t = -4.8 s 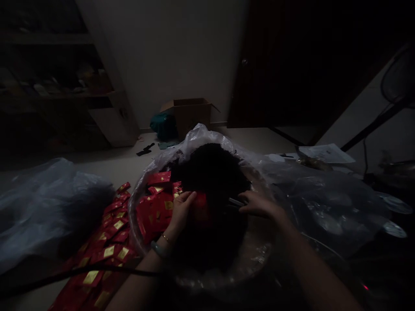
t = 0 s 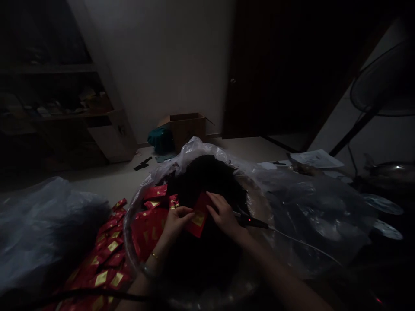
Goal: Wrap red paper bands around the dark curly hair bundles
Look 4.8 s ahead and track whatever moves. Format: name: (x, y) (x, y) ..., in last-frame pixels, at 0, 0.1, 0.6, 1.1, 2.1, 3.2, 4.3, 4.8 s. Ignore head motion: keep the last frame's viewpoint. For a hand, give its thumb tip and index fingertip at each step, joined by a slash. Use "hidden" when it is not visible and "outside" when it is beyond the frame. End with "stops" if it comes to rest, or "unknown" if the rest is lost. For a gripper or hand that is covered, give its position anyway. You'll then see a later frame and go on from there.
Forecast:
red and gold packet: (199, 215) (201, 216) (205, 217) (201, 213) (201, 220) (203, 219) (189, 208) (179, 203)
left hand: (195, 214)/(194, 212) (196, 214)/(195, 212) (200, 216)/(200, 215) (196, 212)/(198, 211) (197, 214)/(198, 220) (200, 225)/(202, 210) (190, 210)/(187, 201) (183, 203)/(177, 195)
right hand: (208, 206)/(203, 192) (210, 206)/(205, 192) (208, 205)/(211, 203) (202, 220)/(199, 222) (199, 225)/(203, 232) (204, 209)/(195, 219) (195, 206)/(197, 182) (188, 211)/(189, 186)

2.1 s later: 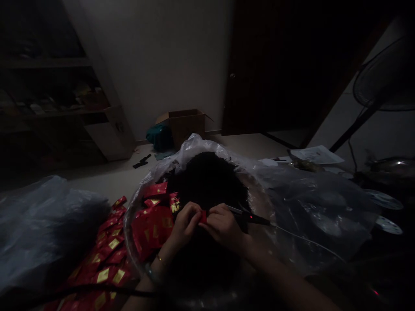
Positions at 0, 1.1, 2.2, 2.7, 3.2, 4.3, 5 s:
red and gold packet: (202, 218) (204, 217) (190, 206) (180, 201) (182, 200) (188, 204) (187, 204)
left hand: (199, 212)/(200, 218) (202, 223)/(203, 207) (191, 208)/(187, 198) (184, 200)/(178, 193) (185, 201)/(179, 193) (192, 205)/(187, 195) (193, 206)/(185, 194)
right hand: (201, 223)/(205, 230) (206, 207)/(196, 216) (196, 204)/(198, 179) (189, 209)/(189, 184) (196, 204)/(195, 191) (196, 189)/(193, 182) (190, 201)/(186, 196)

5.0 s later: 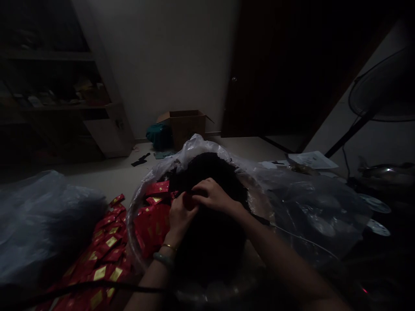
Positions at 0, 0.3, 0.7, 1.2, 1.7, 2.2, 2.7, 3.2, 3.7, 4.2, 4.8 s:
black corded heat sealer: (261, 219) (261, 219) (261, 219) (261, 219) (261, 219) (261, 219) (261, 219) (246, 214) (220, 202) (223, 199) (225, 195)
red and gold packet: (189, 202) (195, 199) (203, 201) (200, 210) (200, 213) (202, 218) (199, 223) (196, 215) (202, 220) (206, 223) (205, 217)
left hand: (195, 204)/(187, 192) (203, 208)/(195, 195) (207, 216)/(205, 204) (200, 201)/(203, 199) (199, 201)/(198, 199) (199, 200)/(200, 198) (205, 208)/(209, 206) (204, 206)/(205, 199) (214, 218)/(211, 216) (207, 210)/(215, 215) (199, 200)/(214, 211)
right hand: (193, 199)/(190, 194) (201, 195)/(197, 196) (206, 187)/(210, 194) (203, 194)/(199, 193) (203, 202)/(201, 197) (203, 200)/(204, 200) (202, 197)/(201, 199) (237, 219)/(233, 204) (209, 209)/(205, 198) (209, 203)/(206, 200) (211, 196)/(208, 193)

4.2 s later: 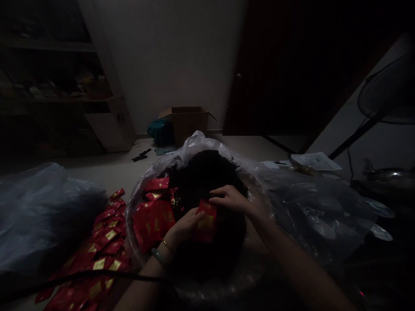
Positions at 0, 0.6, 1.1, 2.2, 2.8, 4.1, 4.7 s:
black corded heat sealer: (224, 198) (227, 194) (225, 197) (224, 199) (232, 198) hidden (259, 214)
left hand: (206, 208)/(214, 213) (198, 197)/(213, 209) (199, 198)/(214, 208) (202, 200)/(209, 203) (206, 205)/(205, 201) unknown
right hand: (209, 201)/(205, 198) (211, 194)/(208, 191) (210, 200)/(207, 196) (210, 202)/(206, 199) (219, 200)/(216, 193) (195, 175)/(193, 171) (214, 205)/(211, 203)

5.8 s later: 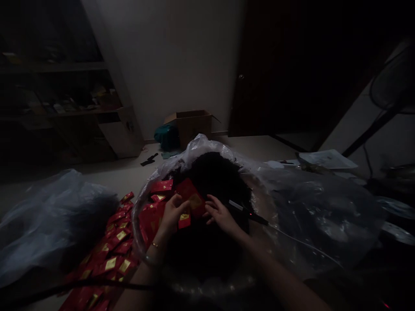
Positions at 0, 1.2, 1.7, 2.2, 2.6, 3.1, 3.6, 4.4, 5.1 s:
red and gold packet: (191, 198) (206, 215) (219, 195) (209, 201) (209, 209) (202, 221) (207, 218) (208, 222) (192, 212)
red and gold packet: (184, 218) (184, 205) (184, 212) (159, 208) stops
left hand: (190, 200)/(183, 202) (207, 213)/(210, 207) (183, 206)/(185, 197) (189, 198)/(191, 194) (200, 203)/(202, 211) (203, 212)/(205, 216) (205, 209)/(209, 211) (209, 216)/(215, 230) (189, 195)/(203, 201)
right hand: (205, 208)/(204, 197) (215, 204)/(216, 207) (231, 190)/(229, 190) (222, 195)/(218, 196) (214, 203)/(213, 205) (208, 223)/(208, 224) (206, 222)/(217, 232) (207, 224)/(210, 237) (208, 208)/(210, 188)

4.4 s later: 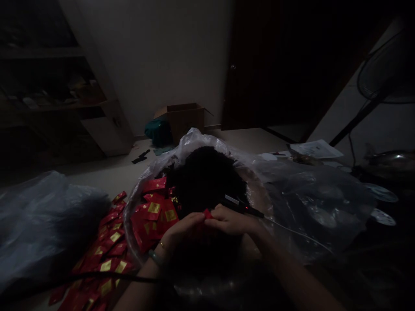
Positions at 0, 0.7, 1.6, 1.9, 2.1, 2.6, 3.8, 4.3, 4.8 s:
red and gold packet: (204, 220) (187, 211) (181, 202) (186, 205) (193, 214) (191, 229) (194, 211) stops
left hand: (205, 214)/(212, 227) (184, 193)/(199, 199) (174, 188)/(186, 186) (181, 189)/(192, 188) (187, 193)/(192, 185) (190, 217)/(194, 208) (191, 198)/(194, 199) (192, 198)/(195, 200) (191, 202)/(192, 203)
right hand: (204, 223)/(207, 235) (204, 205)/(205, 184) (187, 206)/(185, 200) (192, 206)/(190, 200) (200, 193)/(199, 192) (216, 180)/(210, 183) (190, 180)/(186, 180) (196, 193)/(191, 196) (196, 207)/(199, 206)

